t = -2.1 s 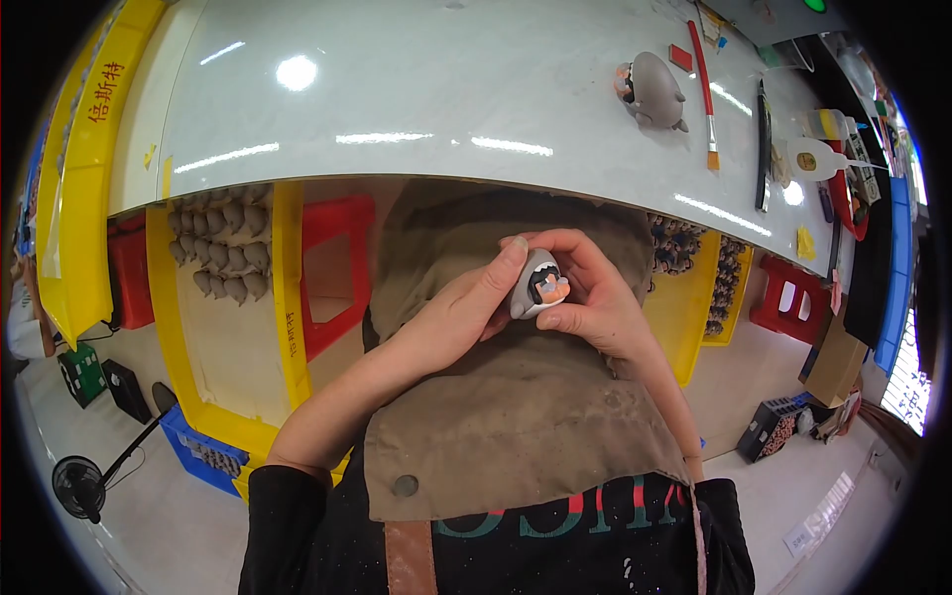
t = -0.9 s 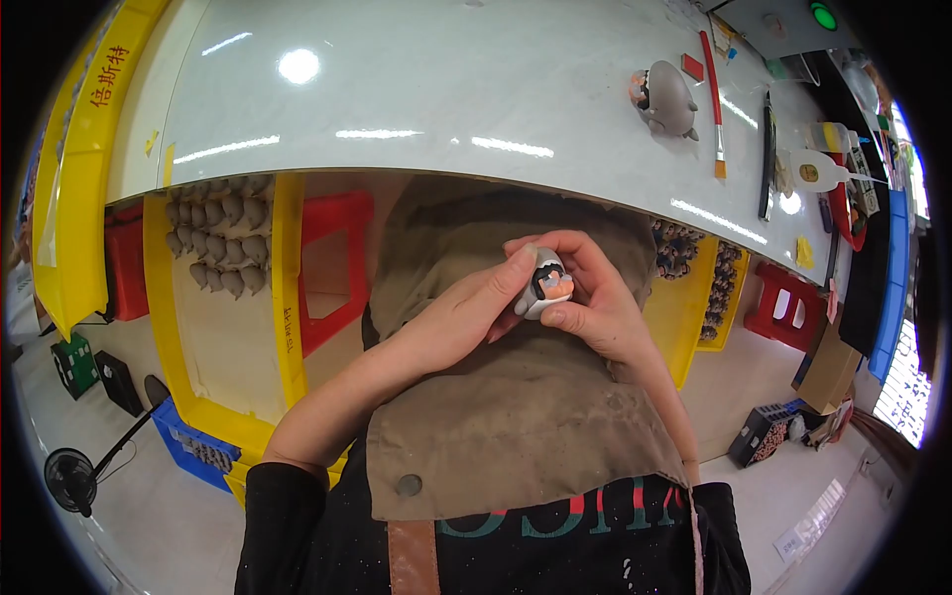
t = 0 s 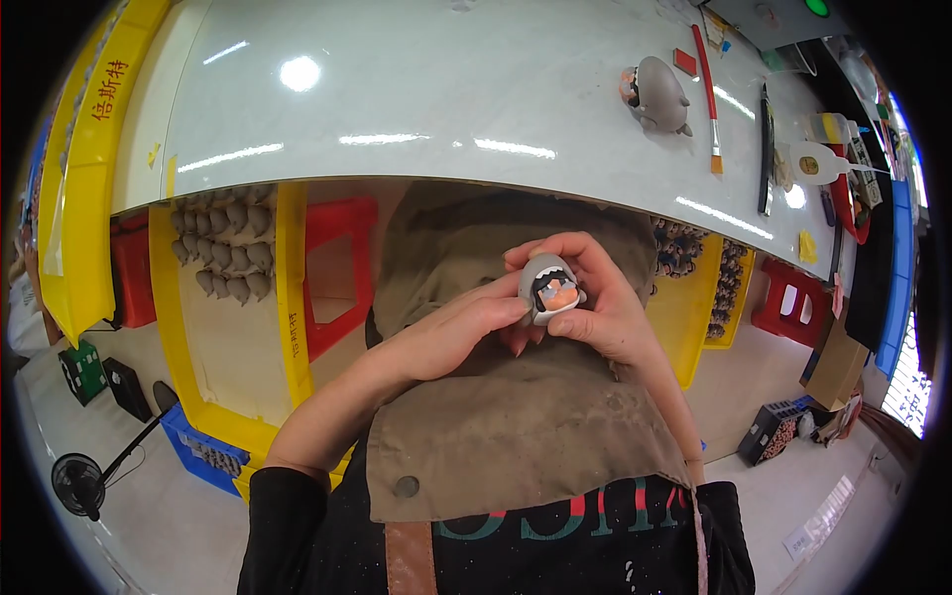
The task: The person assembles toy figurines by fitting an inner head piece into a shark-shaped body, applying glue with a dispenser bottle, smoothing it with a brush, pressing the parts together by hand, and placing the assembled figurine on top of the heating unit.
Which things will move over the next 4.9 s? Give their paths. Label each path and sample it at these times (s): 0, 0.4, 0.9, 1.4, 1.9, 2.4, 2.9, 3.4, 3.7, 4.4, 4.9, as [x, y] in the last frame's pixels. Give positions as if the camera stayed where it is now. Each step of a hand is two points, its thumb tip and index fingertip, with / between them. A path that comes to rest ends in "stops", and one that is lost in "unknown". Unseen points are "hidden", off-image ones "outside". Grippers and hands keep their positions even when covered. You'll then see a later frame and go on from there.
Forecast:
gray shark-costume figurine: [549, 287] [550, 289] [545, 289] [543, 292] [540, 315] [531, 326] [531, 322] [523, 326] [521, 325] [518, 320] [527, 318]
red-handled paintbrush: [710, 97] [710, 97] [710, 97] [710, 97] [710, 97] [719, 90] [691, 283] [635, 311] [626, 303] [625, 323] [669, 291]
left hand: [529, 303]/[556, 298] [529, 285]/[554, 305] [504, 252]/[541, 311] [501, 248]/[540, 289] [547, 284]/[569, 297] [569, 369]/[569, 322] [575, 366]/[571, 324] [572, 368]/[571, 323] [570, 365]/[568, 317] stops
right hand: [550, 329]/[535, 252] [553, 329]/[535, 253] [558, 318]/[529, 250] [550, 309]/[526, 252] [806, 241]/[803, 225] [731, 124]/[742, 100] [604, 316]/[621, 289] [562, 317]/[571, 304] [557, 316]/[567, 300] [548, 339]/[558, 324] [584, 300]/[599, 282]

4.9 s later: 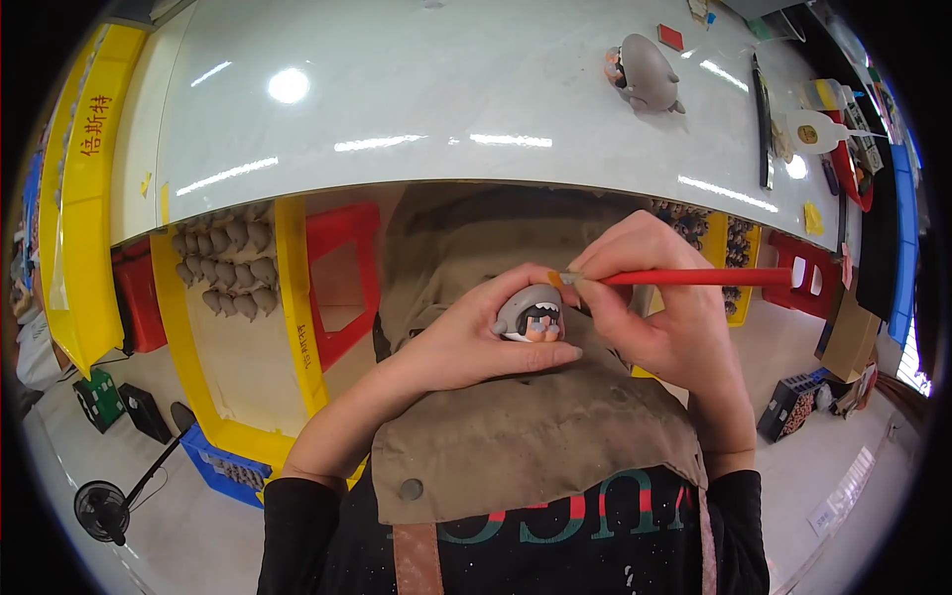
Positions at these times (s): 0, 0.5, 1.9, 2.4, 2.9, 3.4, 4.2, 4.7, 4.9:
gray shark-costume figurine: [530, 314] [523, 313] [520, 293] [515, 287] [500, 279] [496, 266] [493, 271] [493, 278] [504, 274]
red-handled paintbrush: [672, 277] [639, 285] [694, 232] [773, 157] [759, 121] [698, 94] stops
left hand: [572, 353]/[571, 303] [571, 353]/[568, 294] [553, 328]/[544, 265] [514, 271]/[540, 267] [465, 223]/[534, 251] [455, 216]/[536, 239] [453, 219]/[526, 251] [448, 218]/[529, 257] [457, 230]/[526, 253]
right hand: [586, 291]/[599, 272] [552, 314]/[562, 294] [610, 233]/[630, 223] [740, 198]/[742, 183] [748, 167]/[759, 151] [541, 289]/[542, 206] [488, 307]/[486, 225] [492, 311]/[487, 233] [490, 312]/[488, 234]

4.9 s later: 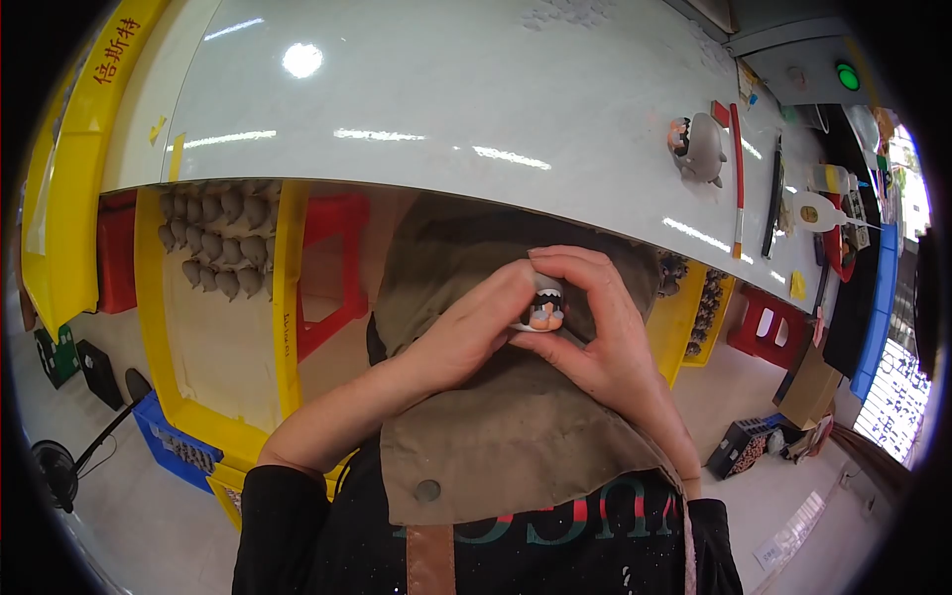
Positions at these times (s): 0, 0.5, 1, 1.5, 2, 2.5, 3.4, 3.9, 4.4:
gray shark-costume figurine: [543, 303] [522, 306] [516, 297] [514, 290] [511, 289] [523, 292] [531, 300] [557, 313] [554, 312]
left hand: [509, 254]/[558, 284] [497, 237]/[556, 291] [492, 234]/[548, 281] [486, 232]/[549, 276] [482, 231]/[547, 275] [491, 232]/[556, 263] [499, 253]/[562, 280] [541, 293]/[575, 290] [551, 331]/[578, 305]
right hand: [523, 337]/[541, 265] [511, 346]/[530, 267] [507, 339]/[524, 252] [508, 334]/[525, 243] [512, 332]/[519, 238] [517, 330]/[523, 243] [526, 342]/[530, 259] [557, 346]/[558, 279] [556, 344]/[557, 282]

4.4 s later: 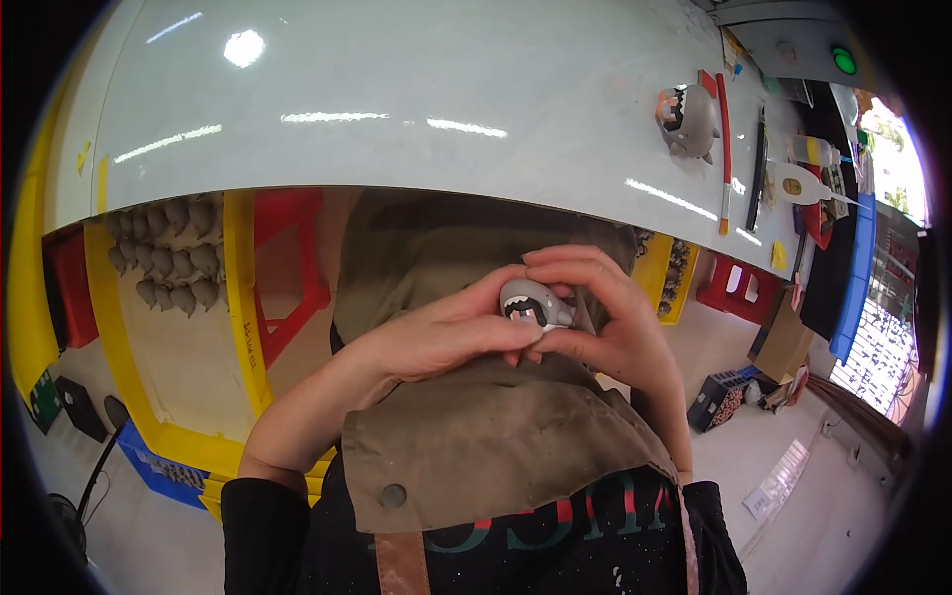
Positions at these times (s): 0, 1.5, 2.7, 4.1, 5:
gray shark-costume figurine: [534, 305] [539, 324] [541, 316] [549, 327] [548, 341]
left hand: [533, 329]/[558, 293] [536, 350]/[558, 309] [541, 343]/[560, 303] [541, 316]/[556, 324] [544, 348]/[563, 314]
right hand: [539, 340]/[536, 273] [531, 352]/[537, 287] [523, 350]/[530, 278] [571, 322]/[529, 280] [570, 343]/[532, 300]

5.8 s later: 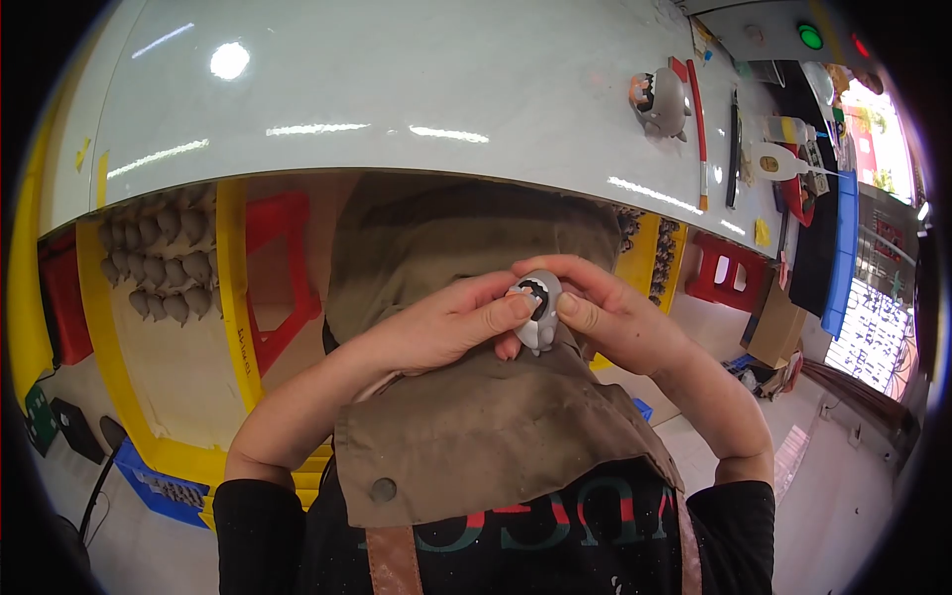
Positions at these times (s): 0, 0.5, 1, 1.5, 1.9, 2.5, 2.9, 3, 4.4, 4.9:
gray shark-costume figurine: [537, 308] [535, 290] [539, 294] [542, 294] [545, 291] [534, 300] [530, 300] [530, 299] [558, 297] [559, 296]
left hand: [529, 294]/[550, 307] [530, 290]/[550, 273] [539, 294]/[551, 283] [535, 294]/[548, 282] [543, 326]/[532, 243] [549, 363]/[553, 239] [544, 356]/[545, 245] [547, 355]/[544, 242] [545, 311]/[557, 251] [542, 292]/[552, 266]
right hand: [561, 297]/[520, 267] [530, 335]/[520, 247] [527, 328]/[525, 250] [523, 329]/[517, 249] [523, 320]/[524, 248] [509, 339]/[520, 263] [506, 336]/[517, 269] [508, 333]/[516, 267] [537, 327]/[555, 256] [558, 326]/[567, 251]

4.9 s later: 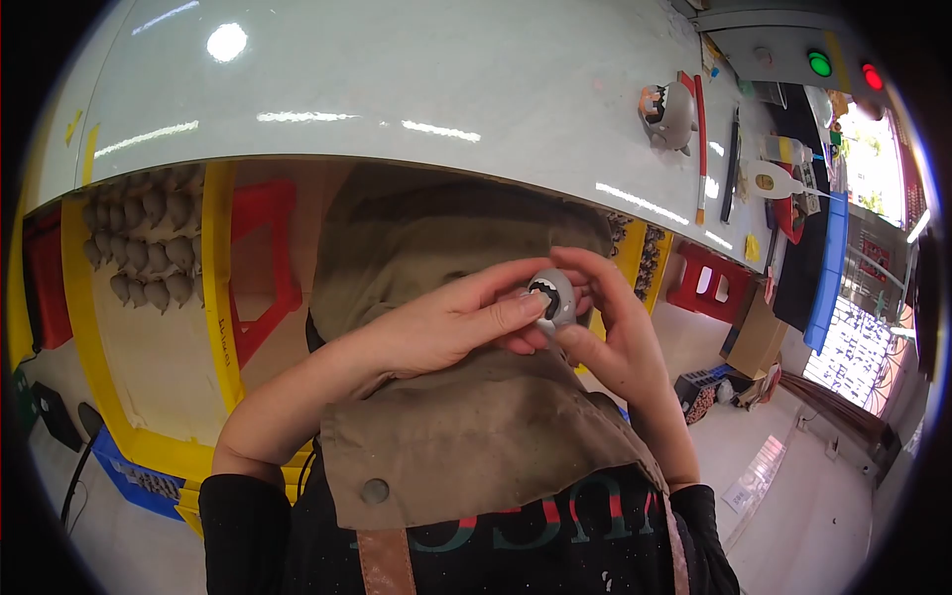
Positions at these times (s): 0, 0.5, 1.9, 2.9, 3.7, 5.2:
gray shark-costume figurine: [553, 300] [555, 312] [543, 332] [543, 337] [541, 340] [540, 346]
left hand: [538, 296]/[546, 270] [539, 295]/[549, 273] [544, 310]/[554, 262] [555, 359]/[560, 274] [552, 359]/[557, 284] [549, 377]/[558, 297]
right hand: [552, 330]/[563, 256] [575, 305]/[562, 265] [566, 327]/[524, 290] [574, 344]/[569, 321] [558, 342]/[565, 325] [558, 345]/[563, 333]

